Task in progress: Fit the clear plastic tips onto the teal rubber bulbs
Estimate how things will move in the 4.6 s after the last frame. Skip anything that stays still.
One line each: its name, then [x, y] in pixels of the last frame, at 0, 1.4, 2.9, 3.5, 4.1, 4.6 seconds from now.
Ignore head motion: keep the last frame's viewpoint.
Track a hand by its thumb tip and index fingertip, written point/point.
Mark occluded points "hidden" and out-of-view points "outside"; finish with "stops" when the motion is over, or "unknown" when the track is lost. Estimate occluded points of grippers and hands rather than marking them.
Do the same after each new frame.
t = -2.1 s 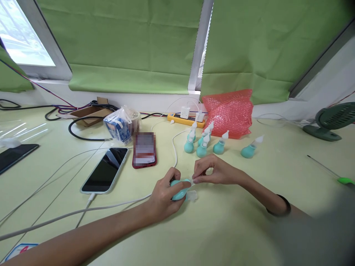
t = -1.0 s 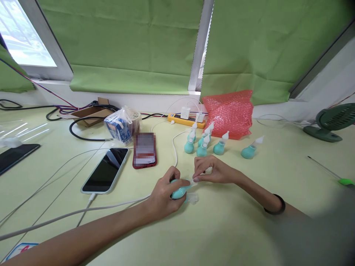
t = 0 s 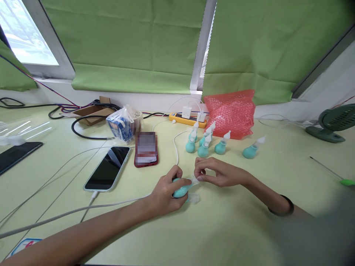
teal rubber bulb: [180, 189] [186, 187] [187, 194] [171, 175] [174, 174] [181, 189]
teal rubber bulb: hidden hidden hidden [178, 193] [177, 195] [178, 210]
clear plastic collar: [194, 199] hidden hidden [193, 191] [189, 195] [203, 215]
clear plastic collar: [194, 181] [198, 181] [201, 160] [198, 164] stops
left hand: [183, 191]/[192, 186] [194, 192]/[190, 182] [192, 202]/[190, 186] [182, 174]/[175, 171] [181, 172]/[179, 171] [192, 196]/[190, 190]
right hand: [201, 179]/[200, 182] [190, 178]/[202, 187] [198, 161]/[204, 161] [183, 192]/[192, 191] [180, 195]/[191, 197] [189, 199]/[205, 212]

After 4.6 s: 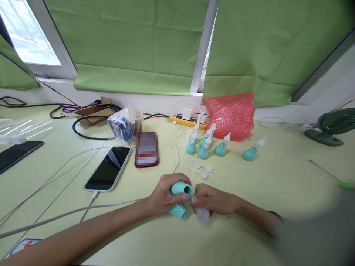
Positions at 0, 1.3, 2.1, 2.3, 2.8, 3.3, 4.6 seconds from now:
teal rubber bulb: [181, 189] [187, 181] [175, 167] [186, 178] [191, 185] [244, 188] [252, 176]
teal rubber bulb: [178, 211] [178, 211] [208, 181] [235, 165] stops
clear plastic collar: [203, 215] [208, 162] hidden hidden hidden hidden hidden
left hand: [192, 197]/[190, 190] [188, 187]/[191, 175] [180, 170]/[176, 163] [188, 183]/[187, 171] [193, 194]/[191, 180] [194, 205]/[203, 189] [187, 195]/[185, 197]
right hand: [189, 199]/[205, 212] [205, 160]/[213, 164] [211, 184]/[212, 179] [232, 166]/[242, 167] [212, 185]/[210, 160] [243, 184]/[245, 184] [204, 159]/[203, 149]

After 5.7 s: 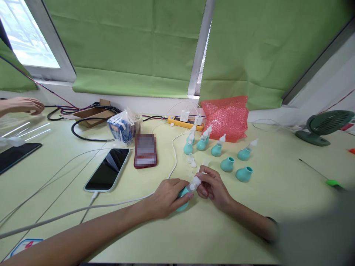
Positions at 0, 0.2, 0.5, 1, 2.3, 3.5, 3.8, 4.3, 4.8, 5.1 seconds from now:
teal rubber bulb: [184, 199] [185, 195] [179, 189] [179, 190] [191, 206] [186, 191] [189, 197] [188, 191] [185, 181] [186, 179]
white plastic nozzle tip: [197, 180] [204, 174] [196, 170] [194, 166] hidden hidden hidden hidden hidden hidden
clear plastic collar: [192, 187] [195, 190] [188, 181] [187, 175] [195, 186] [201, 187] [201, 195] [207, 179] hidden hidden
left hand: [192, 195]/[188, 194] [191, 199]/[190, 191] [188, 190]/[188, 180] [183, 182]/[187, 173] [188, 186]/[191, 189] [196, 195]/[193, 189] [197, 202]/[194, 202] [193, 197]/[196, 186] [187, 186]/[189, 177] [187, 183]/[188, 175]
right hand: [197, 173]/[203, 179] [201, 167]/[204, 176] [196, 170]/[196, 169] [197, 174]/[198, 172] [193, 189]/[196, 192] [196, 187]/[199, 189] [197, 185]/[208, 198] [205, 168]/[213, 180] [203, 166]/[208, 165] [203, 170]/[205, 170]

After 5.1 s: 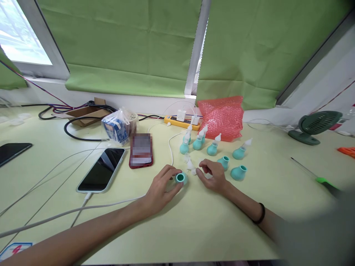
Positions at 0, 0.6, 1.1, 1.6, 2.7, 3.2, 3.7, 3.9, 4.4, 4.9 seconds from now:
teal rubber bulb: [181, 179] [191, 187] [212, 152] [209, 154] stops
teal rubber bulb: [212, 149] [212, 149] hidden hidden [212, 167] [190, 193] [191, 191] [194, 193] [194, 193] [199, 175]
white plastic nozzle tip: [218, 137] [218, 137] [218, 137] [218, 137] [206, 161] [182, 195] [178, 189] [179, 192] [180, 188] [191, 168]
clear plastic collar: hidden hidden hidden hidden hidden hidden [185, 190] [186, 191] [187, 191] [196, 171]
left hand: [181, 182]/[183, 175] [186, 192]/[188, 179] [180, 189]/[187, 186] [180, 191]/[188, 187] [181, 189]/[185, 182] [183, 187]/[175, 198] [181, 179]/[172, 194] [181, 179]/[174, 194] [179, 176]/[173, 192] [181, 181]/[178, 190]
right hand: [198, 170]/[200, 170] [191, 193]/[187, 176] [212, 154]/[215, 146] [208, 152]/[212, 148] [204, 172]/[198, 168] [188, 200]/[183, 201] [187, 199]/[174, 199] [183, 197]/[179, 182] [185, 193]/[183, 187] [191, 172]/[191, 163]

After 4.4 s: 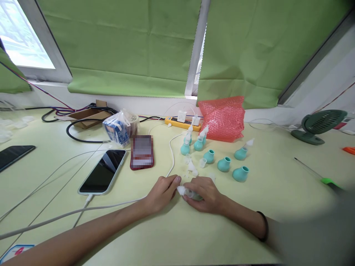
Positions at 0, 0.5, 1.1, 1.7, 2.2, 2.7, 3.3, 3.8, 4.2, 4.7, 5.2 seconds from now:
teal rubber bulb: [195, 195] [200, 176] [198, 190] [193, 195] [192, 198] [192, 200] [192, 201] [195, 198] [197, 197] [193, 199] [191, 204]
white plastic nozzle tip: [181, 190] [192, 169] hidden hidden hidden hidden hidden hidden hidden hidden hidden
clear plastic collar: [188, 193] [197, 172] [187, 183] [187, 180] [185, 179] [185, 180] [185, 181] [188, 179] [192, 178] [180, 192] [176, 195]
left hand: [180, 177]/[174, 193] [182, 182]/[179, 192] [188, 189]/[187, 188] [184, 181]/[185, 188] [181, 183]/[184, 179] [180, 184]/[184, 183] [177, 182]/[180, 184] [179, 182]/[180, 186] [172, 172]/[174, 172] [173, 173]/[177, 171] [188, 194]/[172, 202]
right hand: [186, 194]/[184, 188] [192, 174]/[192, 164] [189, 190]/[191, 187] [187, 188]/[188, 181] [186, 183]/[190, 182] [186, 184]/[192, 183] [185, 185]/[191, 184] [190, 180]/[195, 180] [193, 188]/[197, 182] [184, 202]/[185, 196] [181, 210]/[187, 207]

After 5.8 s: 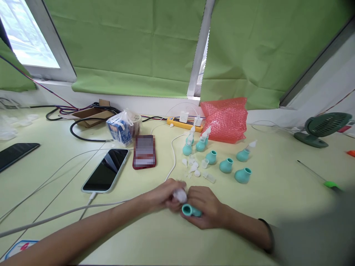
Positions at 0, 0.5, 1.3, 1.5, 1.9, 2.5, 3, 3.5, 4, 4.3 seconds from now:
teal rubber bulb: [191, 211] [190, 208] [195, 195] [193, 192] [203, 176] [222, 154] stops
teal rubber bulb with tip: [243, 155] [243, 155] [243, 155] [243, 155] [243, 155] [242, 155] [242, 155] [231, 129] [178, 196] [177, 196]
clear plastic collar: [180, 196] [171, 173] [176, 171] [176, 174] [178, 174] [179, 181] [179, 178] [183, 171] stops
left hand: [187, 184]/[172, 198] [175, 168]/[174, 175] [175, 175]/[180, 162] [173, 178]/[180, 162] [174, 181]/[182, 171] [176, 185]/[184, 177] [171, 181]/[179, 182] [175, 186]/[183, 181] [185, 201]/[184, 197] [187, 197]/[182, 197]
right hand: [184, 215]/[185, 212] [184, 218]/[181, 206] [188, 196]/[188, 193] [188, 195]/[188, 193] [200, 177]/[198, 168] [222, 150]/[225, 148] [242, 146]/[246, 139] [239, 143]/[242, 140] [191, 196]/[190, 193] [195, 185]/[199, 199]

